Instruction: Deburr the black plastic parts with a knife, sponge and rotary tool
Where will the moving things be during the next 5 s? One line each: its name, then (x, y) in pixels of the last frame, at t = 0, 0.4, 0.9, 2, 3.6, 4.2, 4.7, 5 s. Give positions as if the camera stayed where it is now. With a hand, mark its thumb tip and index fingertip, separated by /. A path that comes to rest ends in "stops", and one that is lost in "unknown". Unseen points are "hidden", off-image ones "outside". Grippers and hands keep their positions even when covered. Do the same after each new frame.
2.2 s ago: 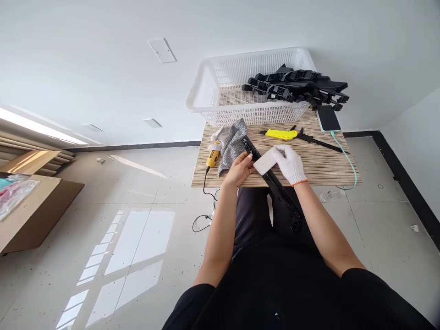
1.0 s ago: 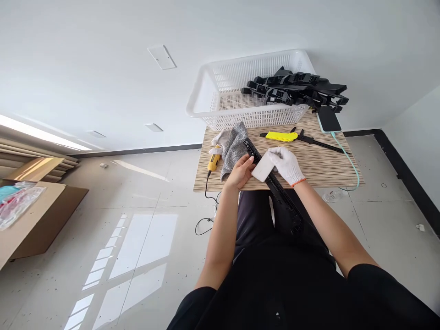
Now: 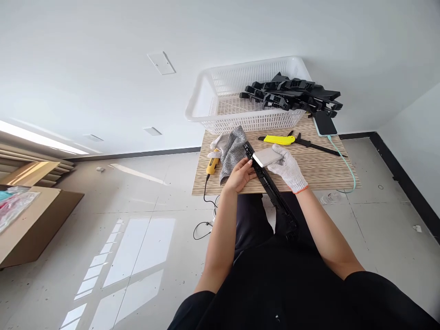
long black plastic part: (269, 185) (269, 185) (270, 187) (272, 187) (265, 180) (265, 175) (260, 169) (258, 166)
white and grey sanding sponge: (267, 158) (281, 149) (263, 169) (264, 174) hidden (271, 163) (284, 161) (274, 170)
left hand: (254, 160)/(253, 159) (254, 160)/(254, 159) (253, 160)/(251, 160) (253, 160)/(250, 160) (243, 155)/(243, 153) (248, 158)/(246, 154) (256, 164)/(247, 155) (254, 162)/(246, 154)
right hand: (267, 165)/(271, 148) (276, 159)/(280, 156) (271, 164)/(271, 153) (274, 166)/(276, 162) unknown

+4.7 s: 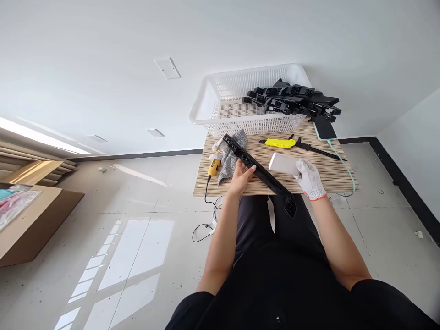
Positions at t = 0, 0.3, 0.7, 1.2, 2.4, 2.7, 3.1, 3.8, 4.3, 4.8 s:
white and grey sanding sponge: (285, 164) (274, 173) (270, 167) (272, 166) (271, 172) (267, 172) (269, 170) (273, 171) (269, 166) (271, 164)
left hand: (256, 167)/(248, 158) (255, 165)/(247, 157) (254, 165)/(244, 155) (252, 164)/(242, 159) (252, 164)/(243, 151) stops
right hand: (293, 161)/(292, 162) (282, 162)/(279, 166) (276, 159)/(273, 160) (277, 161)/(276, 156) (273, 175)/(276, 176) (269, 171)/(272, 173) (272, 165)/(273, 166) (272, 167)/(276, 170) (271, 164)/(274, 168) (272, 163)/(275, 167)

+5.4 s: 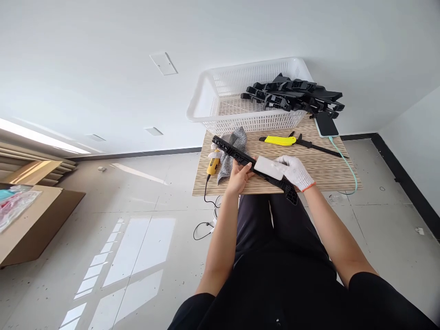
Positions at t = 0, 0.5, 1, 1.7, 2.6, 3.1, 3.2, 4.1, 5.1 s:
right hand: (273, 161)/(275, 163) (274, 161)/(275, 163) (272, 163)/(271, 162) (278, 161)/(277, 161) (276, 162)/(277, 162) (276, 163)/(275, 163) (275, 166)/(273, 165) (277, 163)/(275, 165) (267, 177)/(268, 163)

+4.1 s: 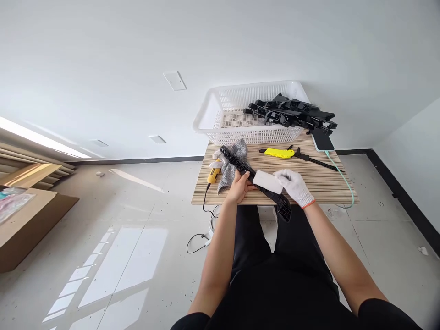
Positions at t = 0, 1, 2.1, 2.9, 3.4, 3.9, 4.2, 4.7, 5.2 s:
right hand: (276, 176)/(274, 177) (266, 189)/(267, 175) (272, 174)/(282, 185) (272, 177)/(271, 167) (272, 178)/(270, 172) (269, 183)/(268, 174) (271, 180)/(272, 172) stops

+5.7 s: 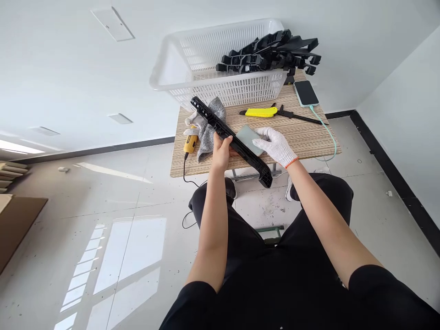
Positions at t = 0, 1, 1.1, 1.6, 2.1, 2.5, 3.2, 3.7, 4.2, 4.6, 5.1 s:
white and grey sanding sponge: (251, 140) (251, 141) (251, 140) (250, 138) (248, 145) (249, 146) (251, 143) (252, 148) (253, 149) (251, 140) (248, 146)
right hand: (253, 140)/(253, 133) (253, 141)/(252, 134) (253, 141)/(252, 135) (254, 139)/(254, 132) (253, 144)/(252, 138) (253, 143)/(253, 139) (256, 141)/(257, 138) (257, 145)/(259, 143) (256, 151)/(257, 148) (252, 144)/(257, 145) (251, 148)/(255, 148)

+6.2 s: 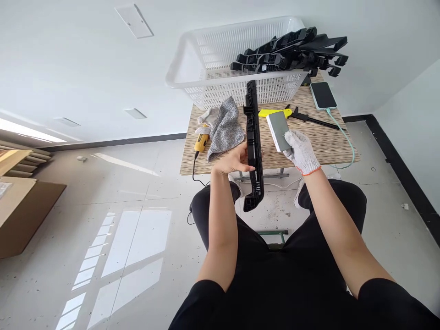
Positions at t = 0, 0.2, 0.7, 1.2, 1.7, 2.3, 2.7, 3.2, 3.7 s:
long black plastic part: (254, 144) (261, 124) (228, 126) (209, 134) stops
white and grey sanding sponge: (279, 131) (282, 131) (274, 135) (273, 154) (272, 134) (268, 141) (272, 133) (276, 132) (283, 125)
left hand: (255, 171)/(263, 146) (256, 168)/(259, 153) (240, 138)/(236, 134) (228, 133)/(214, 128) (233, 132)/(217, 129) stops
right hand: (282, 131)/(286, 139) (283, 129)/(288, 137) (280, 134)/(277, 130) (270, 150)/(274, 152) (269, 133)/(273, 137) (266, 135)/(273, 138) (267, 134)/(273, 137) (272, 132)/(277, 136) (282, 130)/(281, 127)

